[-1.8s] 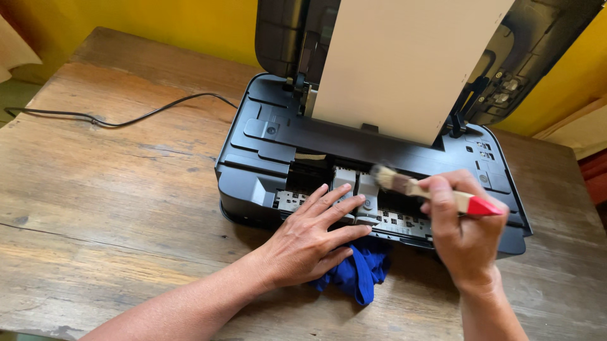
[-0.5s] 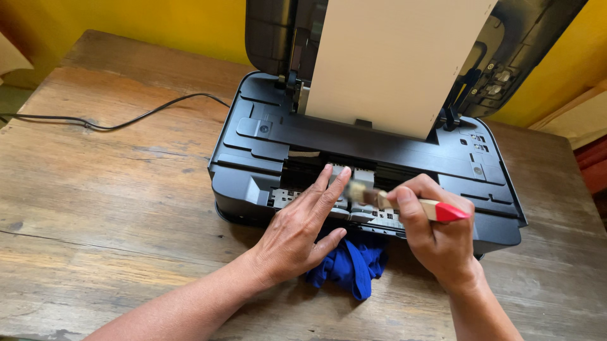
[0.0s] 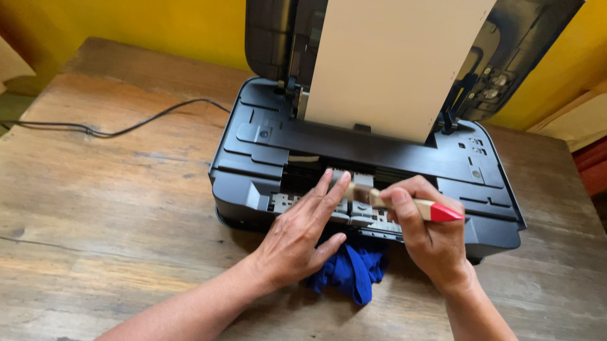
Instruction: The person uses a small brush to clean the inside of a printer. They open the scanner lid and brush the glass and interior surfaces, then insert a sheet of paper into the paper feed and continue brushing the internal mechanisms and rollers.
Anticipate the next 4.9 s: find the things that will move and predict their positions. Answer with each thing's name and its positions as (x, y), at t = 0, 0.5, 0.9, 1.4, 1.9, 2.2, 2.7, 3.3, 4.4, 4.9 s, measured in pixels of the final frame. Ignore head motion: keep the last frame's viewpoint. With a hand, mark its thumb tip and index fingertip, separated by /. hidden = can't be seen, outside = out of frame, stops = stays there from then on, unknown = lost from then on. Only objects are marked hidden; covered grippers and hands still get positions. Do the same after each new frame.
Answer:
small wooden paintbrush with red-tipped handle: (396, 202) (396, 199) (403, 209) (408, 205) (416, 199) (428, 206) (444, 209) (437, 204) (438, 209) (470, 193)
left hand: (342, 239)/(343, 172) (342, 240)/(342, 173) (343, 240)/(343, 174) (340, 243)/(347, 181) (338, 243)/(352, 191) (335, 243)/(353, 197) (336, 242)/(355, 198) (337, 243)/(356, 198) (336, 245)/(358, 200) (358, 245)/(378, 206)
right hand: (401, 191)/(389, 199) (400, 192)/(388, 200) (402, 192)/(389, 205) (409, 191)/(397, 201) (415, 188)/(404, 198) (430, 193)/(416, 202) (449, 193)/(430, 205) (444, 186)/(427, 202) (442, 190)/(423, 208) (477, 178)/(465, 187)

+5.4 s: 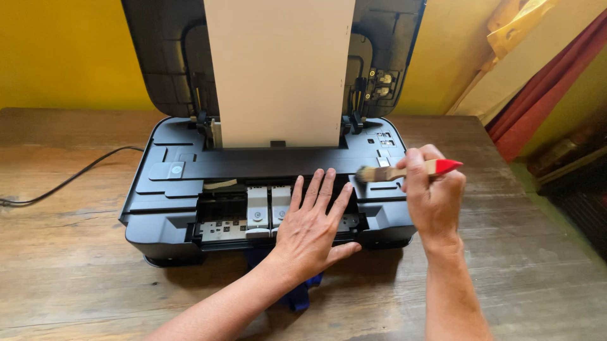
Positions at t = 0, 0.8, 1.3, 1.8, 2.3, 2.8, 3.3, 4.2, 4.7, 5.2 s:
small wooden paintbrush with red-tipped handle: (409, 170) (407, 170) (424, 176) (443, 177) (448, 177) (442, 179) (415, 159) (393, 135) (399, 141) (413, 152)
right hand: (418, 152)/(406, 168) (416, 152)/(403, 168) (431, 154)/(417, 173) (454, 147)/(438, 169) (452, 145)/(439, 167) (448, 150)/(433, 174) (415, 145)/(410, 154) (391, 128)/(391, 130) (395, 135)/(398, 136) (418, 149)/(414, 141)

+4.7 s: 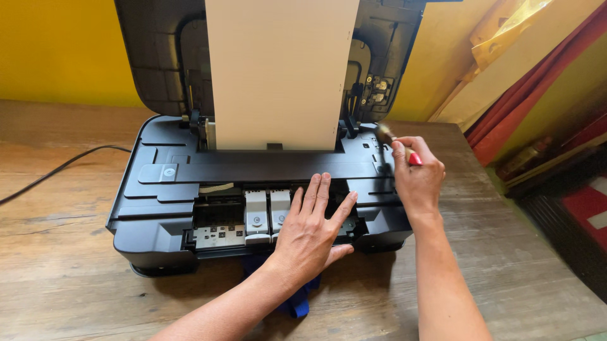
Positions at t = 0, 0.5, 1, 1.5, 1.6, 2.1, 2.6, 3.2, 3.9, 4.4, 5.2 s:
small wooden paintbrush with red-tipped handle: (398, 146) (413, 158) (415, 163) (431, 167) (422, 170) (422, 172) (436, 171) (428, 172) (430, 171) (441, 171) (430, 173)
right hand: (395, 140)/(397, 141) (419, 154)/(414, 146) (405, 157)/(408, 159) (421, 156)/(424, 165) (416, 160)/(418, 169) (417, 163)/(418, 172) (425, 160)/(427, 169) (424, 161)/(424, 171) (425, 160)/(426, 170) (432, 159)/(432, 167) (424, 162)/(426, 171)

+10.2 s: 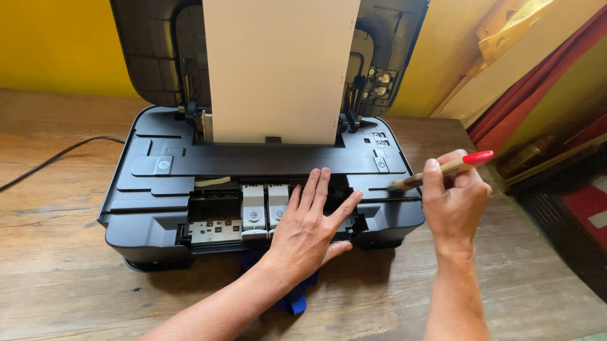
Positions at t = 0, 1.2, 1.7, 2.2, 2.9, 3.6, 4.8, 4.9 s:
small wooden paintbrush with red-tipped handle: (439, 171) (426, 174) (429, 172) (422, 174) (422, 172) (449, 170) (444, 175) (451, 172)
right hand: (432, 160)/(433, 168) (419, 163)/(421, 172) (419, 162)/(421, 170) (415, 163)/(417, 172) (417, 160)/(417, 170) (442, 159)/(444, 166) (440, 163)/(439, 170) (445, 158)/(447, 164)

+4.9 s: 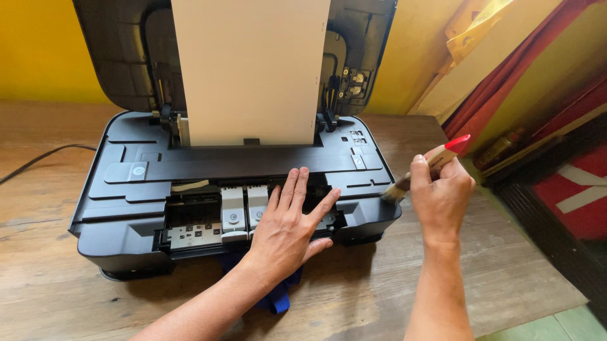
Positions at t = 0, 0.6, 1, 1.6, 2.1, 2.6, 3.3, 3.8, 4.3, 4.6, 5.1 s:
small wooden paintbrush with red-tipped handle: (425, 169) (395, 158) (386, 134) (371, 136) (364, 143) (368, 146) (291, 169) (161, 152) (137, 133) (155, 142) (160, 160)
left hand: (332, 244)/(340, 187) (330, 245)/(339, 189) (330, 246)/(340, 190) (330, 247)/(340, 191) (330, 248)/(338, 191) (314, 237)/(317, 181) (186, 206)/(164, 161) (146, 194)/(84, 151) (146, 194)/(83, 151) (148, 193)/(85, 149) (100, 168)/(88, 148)
right hand: (419, 155)/(421, 161) (393, 148)/(394, 153) (379, 128)/(380, 132) (365, 131)/(367, 129) (360, 136)/(361, 140) (363, 139)/(366, 146) (281, 164)/(286, 171) (150, 153)/(158, 150) (124, 133)/(132, 131) (144, 141)/(151, 143) (145, 154)/(153, 160)

